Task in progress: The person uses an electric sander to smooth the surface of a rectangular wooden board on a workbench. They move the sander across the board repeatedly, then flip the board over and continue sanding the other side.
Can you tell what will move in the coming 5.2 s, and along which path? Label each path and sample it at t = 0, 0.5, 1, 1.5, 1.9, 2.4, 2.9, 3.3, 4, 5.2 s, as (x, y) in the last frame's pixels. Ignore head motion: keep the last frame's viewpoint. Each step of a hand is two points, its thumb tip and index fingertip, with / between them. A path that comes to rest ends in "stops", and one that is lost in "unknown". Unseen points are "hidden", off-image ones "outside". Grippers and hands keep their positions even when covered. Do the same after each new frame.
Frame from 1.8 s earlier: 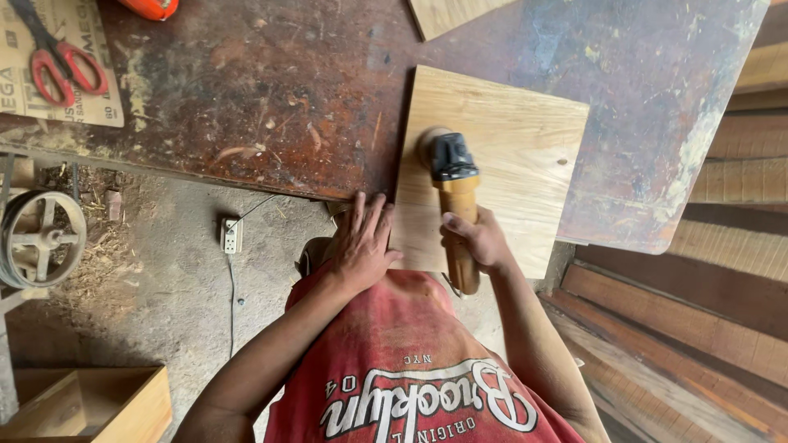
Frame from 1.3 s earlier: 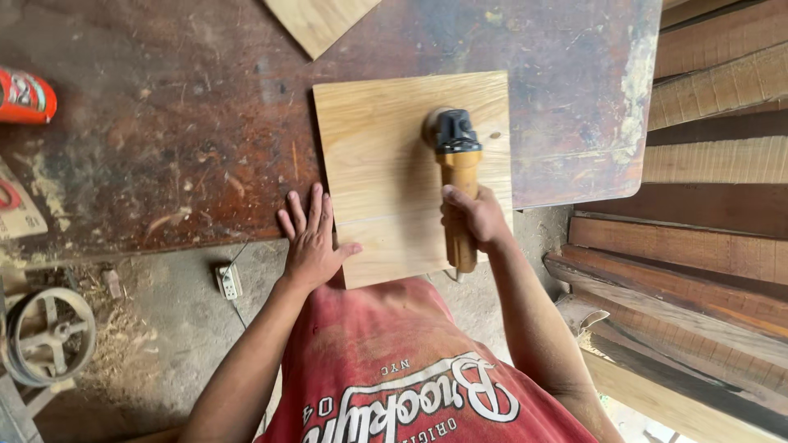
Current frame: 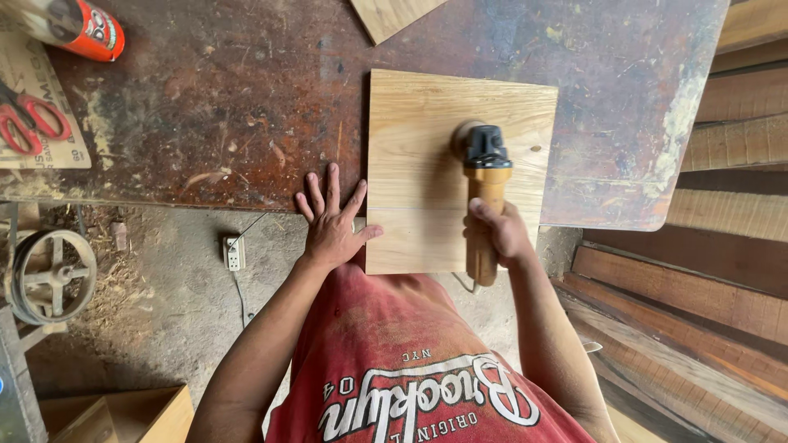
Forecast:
yellow and black electric sander: (485, 199) (469, 210) (512, 219) (440, 198) (519, 186) (466, 186) (448, 174) (540, 173) (425, 164) (445, 198)
right hand: (474, 201)/(475, 205) (457, 215)/(458, 217) (501, 221)/(498, 224) (431, 206)/(436, 210) (509, 183)/(507, 190) (456, 189)/(456, 193) (436, 174)/(440, 182) (534, 168)/(526, 176) (415, 167)/(421, 173) (436, 208)/(439, 203)

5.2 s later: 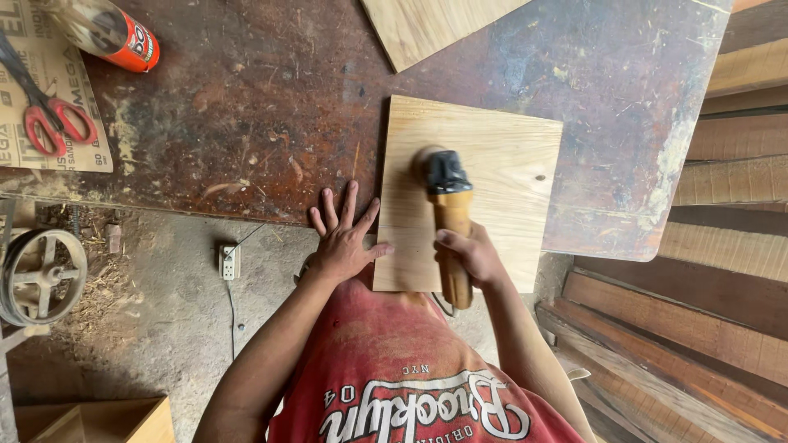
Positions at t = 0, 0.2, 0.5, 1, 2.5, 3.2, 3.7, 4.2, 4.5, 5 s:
yellow and black electric sander: (451, 224) (425, 196) (454, 173) (566, 194) (606, 429) outside outside outside outside outside
light wooden board with dark knot: (465, 199) (465, 199) (465, 199) (465, 199) (485, 194) (419, 230) (372, 211) (357, 200) (393, 229) (445, 237)
left hand: (392, 251)/(377, 202) (394, 252)/(379, 202) (393, 253)/(378, 204) (392, 255)/(376, 206) (461, 287)/(507, 272) (388, 323)/(431, 312) (311, 305)/(265, 277) (356, 286)/(339, 260) (365, 314)/(355, 280) (377, 285)/(382, 253)
right hand: (441, 234)/(443, 229) (414, 208)/(420, 207) (442, 174)/(444, 182) (563, 186)/(551, 192) (630, 434)/(596, 403) outside outside outside/(562, 442) outside/(560, 439) outside/(554, 434)

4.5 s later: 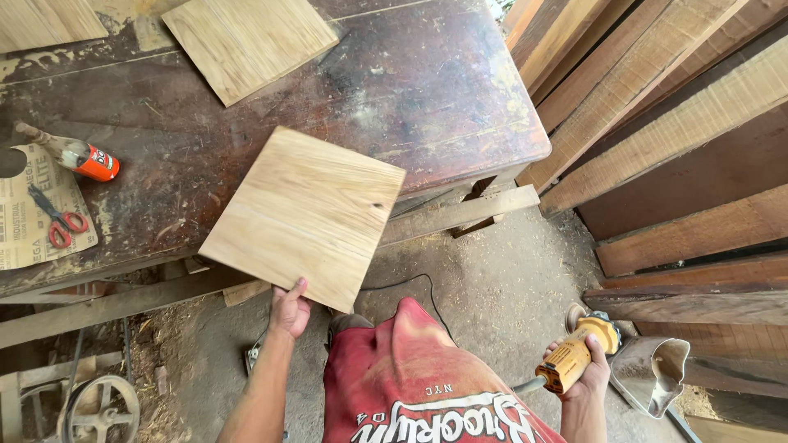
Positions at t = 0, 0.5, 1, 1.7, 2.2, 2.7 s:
yellow and black electric sander: (579, 351) (556, 349) (525, 370) (541, 376) (586, 347) (577, 294)
light wooden board with dark knot: (307, 217) (347, 205) (365, 156) (385, 139) (381, 167) (365, 170)
left hand: (305, 280)/(292, 262) (295, 245)/(298, 228) (320, 143)/(296, 115) (434, 209)/(438, 168) (375, 243)/(413, 221) (342, 251)/(354, 212)
right hand: (593, 337)/(564, 337) (572, 335)/(551, 332) (544, 362)/(525, 355) (561, 365)/(535, 358) (604, 330)/(574, 331) (588, 282)/(563, 286)

